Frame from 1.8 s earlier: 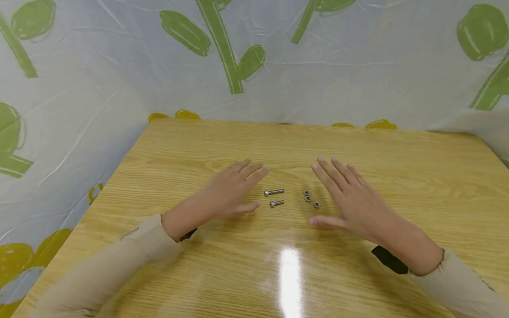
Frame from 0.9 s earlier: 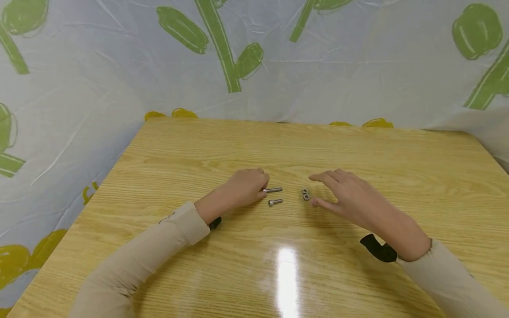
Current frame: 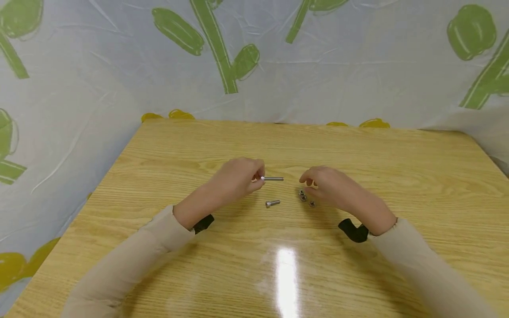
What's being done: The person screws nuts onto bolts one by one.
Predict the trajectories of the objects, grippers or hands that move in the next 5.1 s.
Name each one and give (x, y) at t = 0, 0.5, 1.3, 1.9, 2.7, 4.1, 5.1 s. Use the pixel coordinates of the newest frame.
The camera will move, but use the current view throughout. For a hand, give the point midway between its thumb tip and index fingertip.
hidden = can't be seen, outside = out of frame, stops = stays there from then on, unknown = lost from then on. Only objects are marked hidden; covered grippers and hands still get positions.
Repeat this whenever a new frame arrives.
long steel bolt: (272, 178) (272, 177) (276, 175) (280, 169) (296, 163) (300, 160) (298, 157)
steel hex nut: (301, 193) hidden hidden hidden (310, 164) (315, 162) (314, 159)
left hand: (271, 181) (271, 180) (274, 179) (278, 173) (293, 169) (296, 163) (292, 160)
right hand: (311, 188) (306, 194) (307, 188) (314, 166) (320, 163) stops

